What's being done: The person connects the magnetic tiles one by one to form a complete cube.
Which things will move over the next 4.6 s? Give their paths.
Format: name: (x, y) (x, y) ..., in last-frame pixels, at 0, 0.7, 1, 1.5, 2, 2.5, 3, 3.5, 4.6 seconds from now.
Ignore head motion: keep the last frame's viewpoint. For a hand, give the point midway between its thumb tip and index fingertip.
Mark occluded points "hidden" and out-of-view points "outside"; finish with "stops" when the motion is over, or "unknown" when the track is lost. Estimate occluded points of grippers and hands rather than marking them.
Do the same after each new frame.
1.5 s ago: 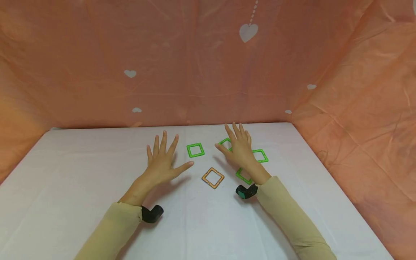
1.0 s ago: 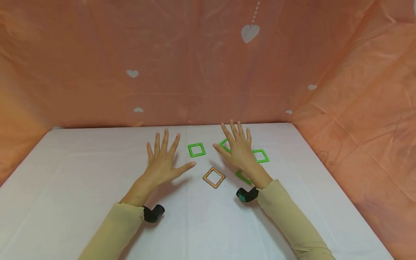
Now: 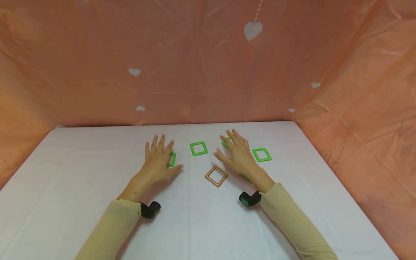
green square magnetic tile: (169, 160) (169, 160) (168, 160) (170, 161) (174, 163) (181, 165) (188, 167) (193, 168) (195, 168)
orange and blue square magnetic tile: (216, 176) (216, 176) (216, 176) (216, 175) (217, 174) (217, 169) (216, 166) (214, 163) (209, 161)
left hand: (174, 153) (166, 158) (165, 158) (165, 162) (168, 165) (176, 167) (184, 169) (189, 170) (191, 170)
right hand: (215, 146) (212, 160) (211, 167) (209, 175) (210, 174) (209, 169) (209, 166) (208, 162) (206, 158)

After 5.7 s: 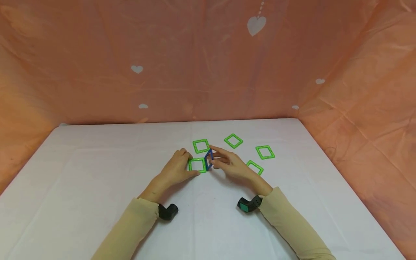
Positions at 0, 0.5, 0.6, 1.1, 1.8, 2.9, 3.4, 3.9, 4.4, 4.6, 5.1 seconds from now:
orange and blue square magnetic tile: (209, 160) (210, 158) (210, 157) (209, 156) (206, 153) (202, 154) (197, 154) stops
left hand: (193, 167) (190, 166) (189, 167) (189, 169) (193, 165) (191, 160) stops
right hand: (209, 154) (212, 154) (212, 154) (211, 152) (207, 151) (202, 150) (199, 150) (202, 145) stops

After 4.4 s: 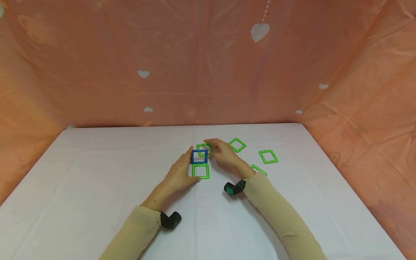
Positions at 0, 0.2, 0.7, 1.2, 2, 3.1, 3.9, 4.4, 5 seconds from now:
green square magnetic tile: (205, 149) (205, 149) (206, 149) (210, 151) (217, 157) (217, 158) (215, 160) (212, 165) (211, 166)
right hand: (204, 148) (203, 148) (204, 149) (207, 151) (214, 158) (214, 158) (212, 159) (209, 164) (208, 164)

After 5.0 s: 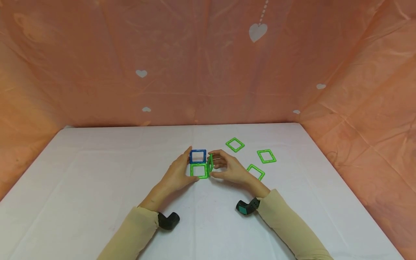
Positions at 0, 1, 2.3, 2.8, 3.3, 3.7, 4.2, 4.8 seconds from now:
orange and blue square magnetic tile: (198, 156) (199, 157) (198, 158) (196, 159) (196, 162) stops
green square magnetic tile: (210, 165) (209, 165) (209, 162) (209, 160) (208, 160) (207, 159) (206, 159) (204, 157)
right hand: (207, 164) (205, 163) (208, 160) (209, 159) (209, 158) (207, 158) (207, 156) (206, 154)

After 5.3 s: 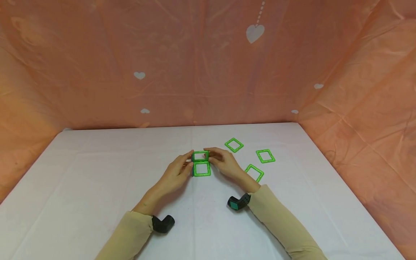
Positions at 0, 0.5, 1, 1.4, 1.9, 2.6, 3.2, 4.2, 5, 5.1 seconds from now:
green square magnetic tile: (234, 145) (234, 145) (234, 145) (234, 145) (233, 145) (233, 146) (231, 150) (223, 151) (221, 153) (220, 154)
right hand: (203, 154) (207, 154) (218, 147) (221, 144) (228, 142) (232, 145) (228, 150) (220, 151) (217, 153) (216, 154)

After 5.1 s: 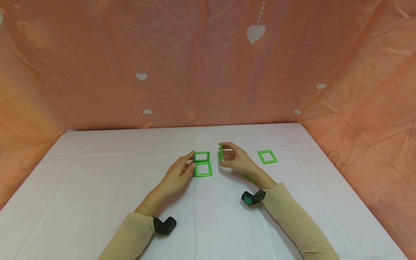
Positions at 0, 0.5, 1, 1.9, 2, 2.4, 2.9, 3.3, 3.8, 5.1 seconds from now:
green square magnetic tile: (221, 155) (217, 160) (214, 163) (211, 164) (211, 164) (211, 163) (211, 163) (212, 164) (212, 164) (212, 159)
right hand: (218, 154) (215, 158) (211, 162) (208, 162) (208, 162) (207, 160) (208, 159) stops

